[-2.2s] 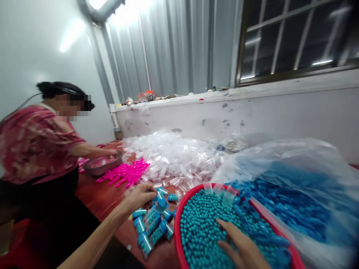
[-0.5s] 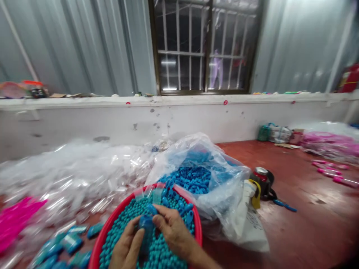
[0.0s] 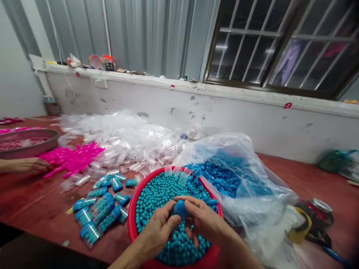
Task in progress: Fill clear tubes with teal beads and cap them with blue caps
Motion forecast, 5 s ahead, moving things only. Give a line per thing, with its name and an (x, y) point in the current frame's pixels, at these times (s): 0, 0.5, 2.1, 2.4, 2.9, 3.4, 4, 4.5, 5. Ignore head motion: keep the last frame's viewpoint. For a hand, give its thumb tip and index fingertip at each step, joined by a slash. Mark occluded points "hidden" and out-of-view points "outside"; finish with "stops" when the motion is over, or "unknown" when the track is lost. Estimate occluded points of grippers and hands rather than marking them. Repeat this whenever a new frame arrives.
clear plastic tube: (175, 223) (170, 224) (107, 236) stops
blue cap: (179, 209) (176, 214) (114, 224) stops
clear plastic tube: hidden hidden hidden hidden hidden (157, 205) (173, 206) stops
blue cap: hidden hidden hidden hidden hidden hidden hidden (194, 189) (181, 196)
left hand: (182, 215)/(185, 212) (176, 219)/(181, 218) (131, 197)/(133, 189) (133, 193)/(132, 188) (134, 179)/(138, 176) (162, 211)/(162, 211) (178, 210)/(180, 211) (175, 205)/(175, 206) (175, 205)/(176, 205)

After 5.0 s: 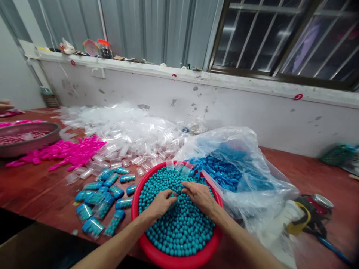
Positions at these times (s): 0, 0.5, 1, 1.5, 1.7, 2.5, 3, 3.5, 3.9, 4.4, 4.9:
clear plastic tube: (172, 199) (173, 200) (173, 204) (174, 204) (174, 204) (174, 203) (175, 204) (174, 206) (171, 206) (175, 204) (173, 212)
blue cap: (182, 190) (177, 191) (179, 196) (178, 196) (177, 197) (176, 195) (177, 196) (176, 198) (171, 196) (176, 195) (172, 199)
left hand: (177, 199)/(177, 199) (177, 196)/(179, 194) (176, 202)/(178, 196) (177, 201)/(179, 195) (176, 201)/(178, 194) (176, 202)/(177, 187) (176, 204)/(177, 188) (176, 204)/(178, 190) (173, 198)/(174, 191) (175, 201)/(177, 188) (178, 201)/(179, 199)
right hand: (182, 190)/(181, 187) (179, 193)/(173, 186) (180, 201)/(174, 192) (181, 202)/(176, 194) (181, 202)/(174, 195) (181, 200)/(176, 195) (181, 198)/(177, 196) (181, 201)/(176, 199) (178, 204)/(173, 195) (177, 204)/(177, 189) (165, 220)/(169, 196)

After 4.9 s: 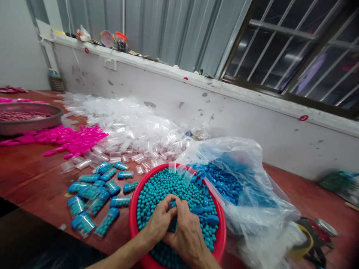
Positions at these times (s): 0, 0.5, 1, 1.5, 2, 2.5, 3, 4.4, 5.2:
clear plastic tube: (172, 218) (137, 194) (98, 212) stops
blue cap: (173, 204) (145, 188) (87, 217) stops
clear plastic tube: hidden hidden hidden hidden (181, 205) (179, 208) (174, 205) (173, 210) (173, 208)
blue cap: hidden hidden hidden hidden hidden (197, 198) (182, 200) (182, 207) (191, 204)
left hand: (182, 207)/(183, 205) (144, 190)/(146, 179) (171, 189)/(171, 177) (172, 224)/(172, 223) (188, 208)/(186, 206) (181, 212)/(181, 205) (179, 206)/(178, 204) stops
right hand: (166, 226)/(172, 200) (185, 202)/(182, 191) (188, 183)/(186, 179) (196, 232)/(194, 217) (191, 211)/(187, 208) (199, 200)/(198, 200) (188, 205)/(180, 192) (188, 211)/(182, 208) (194, 207)/(189, 206)

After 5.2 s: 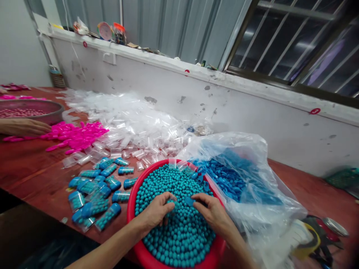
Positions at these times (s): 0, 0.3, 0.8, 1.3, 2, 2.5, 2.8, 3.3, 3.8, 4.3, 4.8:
clear plastic tube: (171, 205) (173, 207) (172, 208) (173, 208) (167, 207) (170, 207) (170, 207) (168, 211) (138, 187) (129, 185) (129, 185)
blue cap: (190, 201) (183, 209) (179, 199) (181, 199) (173, 197) (174, 197) (174, 194) (170, 197) (146, 181) (124, 181) (124, 181)
left hand: (176, 204)/(177, 202) (177, 206)/(176, 206) (180, 203)/(180, 203) (178, 202)/(181, 194) (175, 198)/(175, 192) (176, 200)/(176, 194) (176, 199)/(177, 186) (175, 201)/(177, 196) (146, 185)/(147, 175) (156, 170)/(156, 165) (175, 163)/(172, 158)
right hand: (192, 204)/(187, 203) (189, 209)/(183, 211) (184, 201)/(179, 200) (184, 200)/(178, 198) (181, 206)/(174, 199) (181, 198)/(183, 180) (168, 221)/(177, 188) (165, 219)/(170, 194) (188, 208)/(190, 191) (191, 195)/(190, 182) (190, 198)/(187, 201)

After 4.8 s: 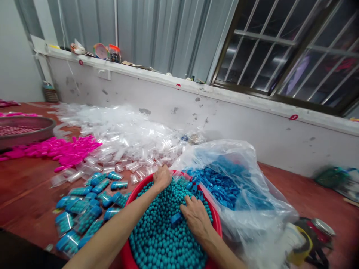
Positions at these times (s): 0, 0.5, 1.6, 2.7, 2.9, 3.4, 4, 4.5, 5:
clear plastic tube: (168, 173) hidden (173, 208) (173, 212) (170, 210) (170, 213) (172, 215) (172, 222) (172, 222)
blue cap: (177, 219) hidden (183, 202) (179, 204) (187, 212) (188, 206) (176, 206) (175, 211) (172, 210)
left hand: (170, 174)/(167, 169) (160, 214)/(162, 211) (175, 210)/(170, 210) (176, 205)/(174, 211) (174, 204)/(172, 210) (175, 209)/(173, 213) (176, 209)/(176, 201) (177, 211)/(178, 207) (178, 211)/(180, 204)
right hand: (186, 209)/(183, 213) (193, 208)/(186, 200) (186, 207)/(182, 205) (185, 208)/(178, 203) (190, 213)/(183, 208) (192, 209)/(185, 205) (181, 207)/(174, 213) (184, 208)/(182, 194) (166, 233)/(173, 196)

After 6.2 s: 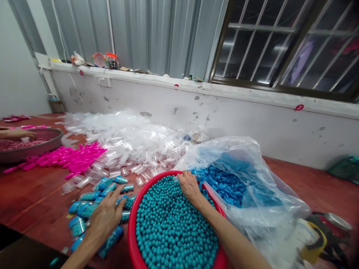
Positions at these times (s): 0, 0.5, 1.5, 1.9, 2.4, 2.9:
clear plastic tube: (139, 215) (110, 212) stops
blue cap: (139, 206) (110, 204) stops
clear plastic tube: (177, 180) (172, 191) (171, 210) (176, 209) (172, 212) (179, 206)
blue cap: hidden hidden hidden (196, 182) (192, 190) (188, 199)
left hand: (125, 196)/(125, 185) (169, 203)/(172, 189) (177, 211)/(178, 212) (179, 209)/(179, 213) (176, 215)/(172, 215) (185, 205)/(182, 207)
right hand: (182, 180)/(178, 177) (179, 195)/(173, 194) (185, 213)/(180, 209) (197, 189)/(193, 189) (196, 204)/(190, 204) (191, 203)/(188, 197)

